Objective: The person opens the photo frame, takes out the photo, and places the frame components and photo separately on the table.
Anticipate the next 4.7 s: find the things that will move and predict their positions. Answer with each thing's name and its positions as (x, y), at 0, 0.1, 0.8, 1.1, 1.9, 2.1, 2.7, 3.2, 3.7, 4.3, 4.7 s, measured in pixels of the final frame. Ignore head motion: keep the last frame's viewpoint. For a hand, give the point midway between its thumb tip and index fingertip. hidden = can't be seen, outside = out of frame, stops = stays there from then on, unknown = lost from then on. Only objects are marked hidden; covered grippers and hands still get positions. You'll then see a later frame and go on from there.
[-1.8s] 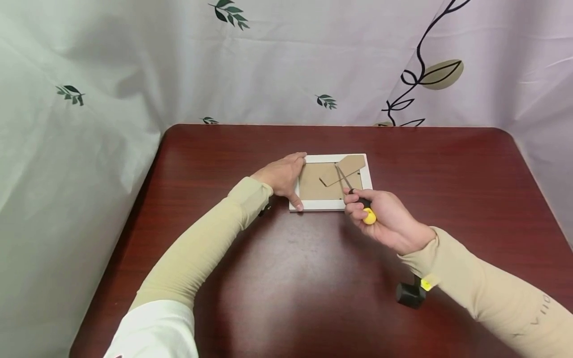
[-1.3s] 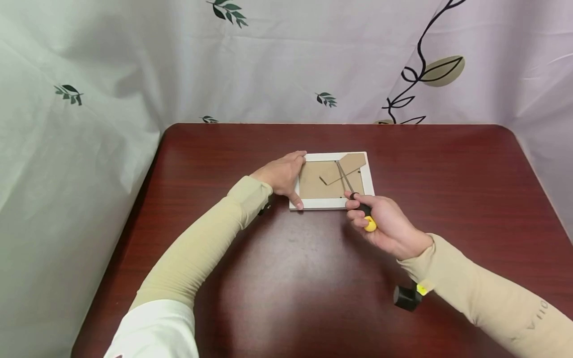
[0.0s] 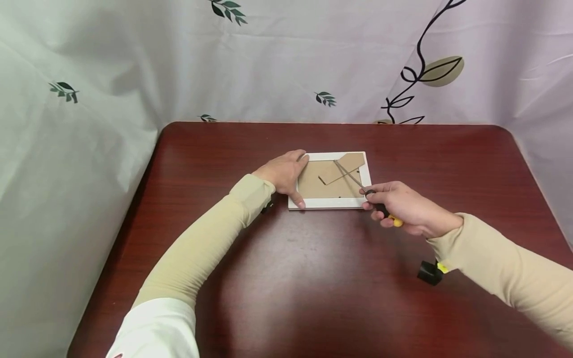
screwdriver with black and yellow handle: (367, 192) (368, 192) (367, 186) (363, 189) (360, 193) (360, 189) (350, 188) (348, 195) (349, 201) (352, 203) (360, 201)
right hand: (360, 197) (360, 196) (358, 192) (355, 197) (351, 199) (350, 194) (342, 186) (339, 194) (342, 201) (345, 205) (352, 203)

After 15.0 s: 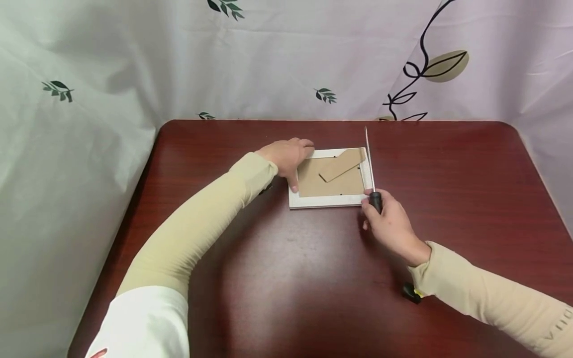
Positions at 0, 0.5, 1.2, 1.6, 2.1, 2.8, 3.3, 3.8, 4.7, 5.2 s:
screwdriver with black and yellow handle: (373, 186) (367, 190) (364, 180) (363, 171) (354, 165) (351, 153) (352, 152) (364, 170) (352, 198) (349, 200)
left hand: (302, 171) (303, 170) (295, 181) (295, 194) (303, 205) (323, 214) (317, 205) (307, 175) stops
right hand: (362, 197) (361, 201) (361, 189) (360, 180) (354, 175) (352, 161) (353, 162) (359, 180) (342, 207) (341, 208)

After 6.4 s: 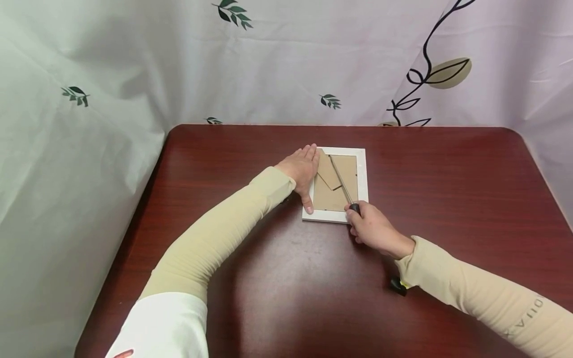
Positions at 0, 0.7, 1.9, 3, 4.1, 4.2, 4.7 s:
screwdriver with black and yellow handle: (352, 203) (351, 203) (348, 204) (348, 204) (349, 201) (350, 202) (370, 195)
right hand: (344, 214) (343, 214) (340, 214) (339, 213) (341, 210) (342, 211) (361, 209)

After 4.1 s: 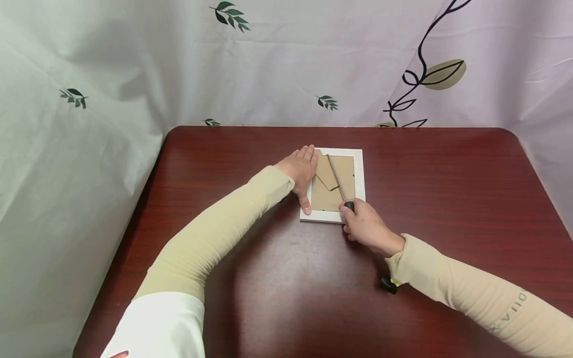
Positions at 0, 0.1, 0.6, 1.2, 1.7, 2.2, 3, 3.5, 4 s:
screwdriver with black and yellow handle: (346, 201) (347, 202) (366, 195) (359, 210) (359, 203) (364, 186) (356, 160) (352, 154) (362, 162)
left hand: (310, 182) (310, 181) (312, 168) (315, 170) (308, 170) (301, 188) (314, 202) (323, 202) (310, 171)
right hand: (338, 210) (339, 211) (358, 209) (355, 224) (358, 214) (363, 194) (361, 169) (358, 163) (357, 173)

